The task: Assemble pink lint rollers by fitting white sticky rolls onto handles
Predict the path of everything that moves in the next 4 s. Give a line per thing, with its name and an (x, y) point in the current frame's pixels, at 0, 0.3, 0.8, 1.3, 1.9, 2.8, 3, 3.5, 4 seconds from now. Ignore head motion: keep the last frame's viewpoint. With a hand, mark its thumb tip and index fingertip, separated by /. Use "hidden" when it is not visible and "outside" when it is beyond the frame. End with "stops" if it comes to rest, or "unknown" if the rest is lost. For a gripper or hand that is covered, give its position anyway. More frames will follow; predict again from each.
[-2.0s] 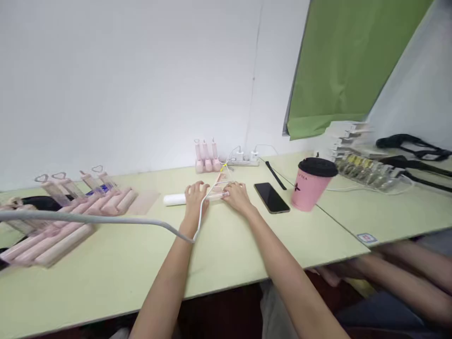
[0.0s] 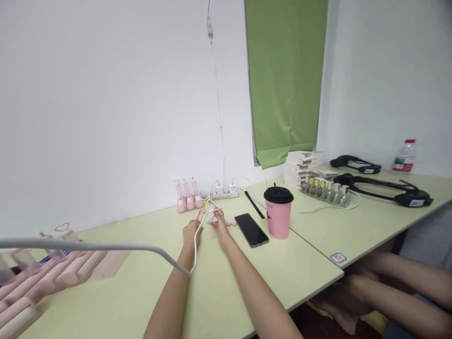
white sticky roll: (211, 218) (207, 218) (188, 233) (188, 237) (192, 237) (194, 227) (195, 227) (197, 229) (196, 231)
pink lint roller handle with heart loop: (218, 221) (218, 221) (194, 240) (197, 244) (195, 247) (189, 244) (189, 244) (190, 248) (193, 249)
right hand: (214, 212)/(214, 208) (201, 221)/(210, 211) (187, 240)/(187, 225) (191, 250)/(184, 230) (196, 242)/(189, 230) (197, 233)/(194, 221) (199, 228)/(195, 222) (199, 227)/(198, 223) (197, 228)/(199, 224)

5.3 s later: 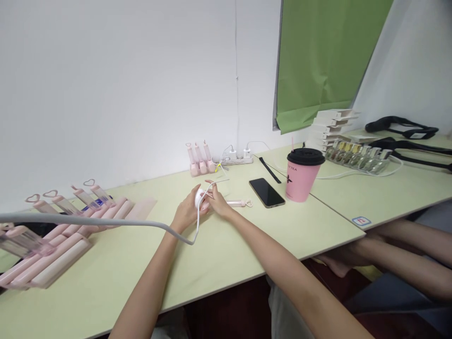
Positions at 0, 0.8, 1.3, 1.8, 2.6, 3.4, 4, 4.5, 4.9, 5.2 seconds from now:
white sticky roll: (200, 197) (205, 199) (206, 200) (207, 200) (193, 199) (186, 202) (184, 201) (185, 201) (191, 204) (191, 204)
pink lint roller handle with heart loop: (214, 204) (215, 207) (216, 209) (217, 209) (206, 205) (200, 201) (199, 201) (201, 201) (206, 204) (206, 204)
left hand: (208, 209)/(200, 186) (212, 208)/(203, 194) (214, 208)/(205, 195) (214, 208)/(206, 196) (202, 199)/(184, 190) (192, 195)/(190, 194) (191, 195)/(190, 194) (191, 195)/(189, 193) (199, 199)/(195, 197) (199, 198)/(196, 195)
right hand: (201, 194)/(200, 185) (209, 191)/(205, 195) (210, 190)/(206, 194) (210, 191)/(207, 194) (215, 189)/(214, 188) unknown

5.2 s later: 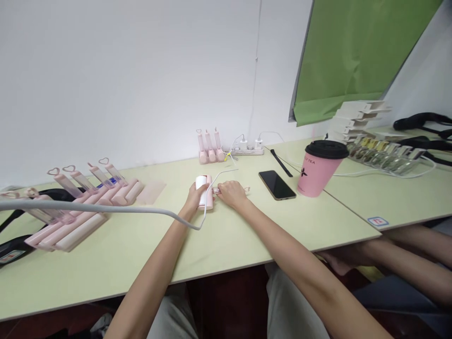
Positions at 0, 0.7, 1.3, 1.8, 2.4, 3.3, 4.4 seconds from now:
white sticky roll: (201, 189) (200, 189) (205, 201) (232, 194) (224, 185) (214, 183) (206, 173)
pink lint roller handle with heart loop: (215, 191) (214, 191) (220, 198) (246, 190) (238, 183) (226, 183) (214, 175)
translucent pink roller cover: (151, 192) (151, 192) (158, 187) (162, 188) (163, 186) (168, 187) hidden
left hand: (210, 184)/(206, 181) (191, 175)/(200, 180) (162, 193)/(147, 190) (166, 191)/(155, 187) (169, 191)/(155, 187) (171, 191)/(160, 186) unknown
right hand: (218, 191)/(221, 191) (216, 193)/(220, 192) (220, 207)/(220, 197) (245, 191)/(247, 189) (235, 188)/(238, 184) (229, 183)/(227, 179) (218, 178)/(216, 173)

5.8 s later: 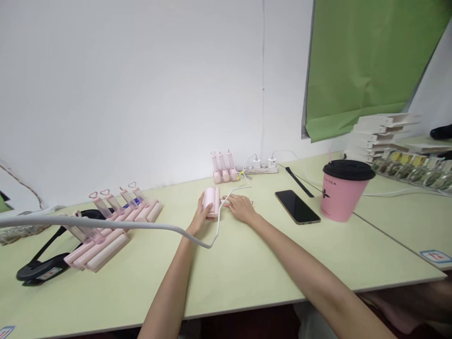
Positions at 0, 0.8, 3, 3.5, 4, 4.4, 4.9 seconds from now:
pink lint roller handle with heart loop: (222, 202) (220, 202) (206, 170) stops
translucent pink roller cover: (209, 201) (210, 203) (208, 181) stops
black smartphone: (297, 206) (297, 206) (296, 202) (309, 250) (290, 234) (282, 229) (282, 228)
pink lint roller with cover: (108, 251) (108, 251) hidden hidden hidden (204, 216) (203, 220)
left hand: (214, 203)/(205, 193) (213, 216)/(212, 203) unknown
right hand: (225, 205)/(224, 199) (221, 208)/(215, 204) (289, 207)/(301, 195) (312, 267)/(314, 236) (288, 250)/(293, 224) (282, 243)/(295, 235) (283, 242)/(292, 226)

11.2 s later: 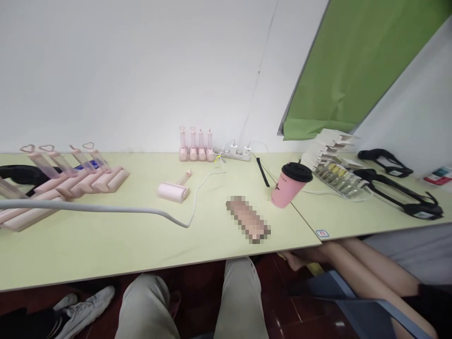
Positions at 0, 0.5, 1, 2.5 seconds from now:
black smartphone: (248, 218) (248, 218) (248, 218) (230, 195)
pink lint roller with cover: (173, 192) (173, 192) (173, 192) (182, 183)

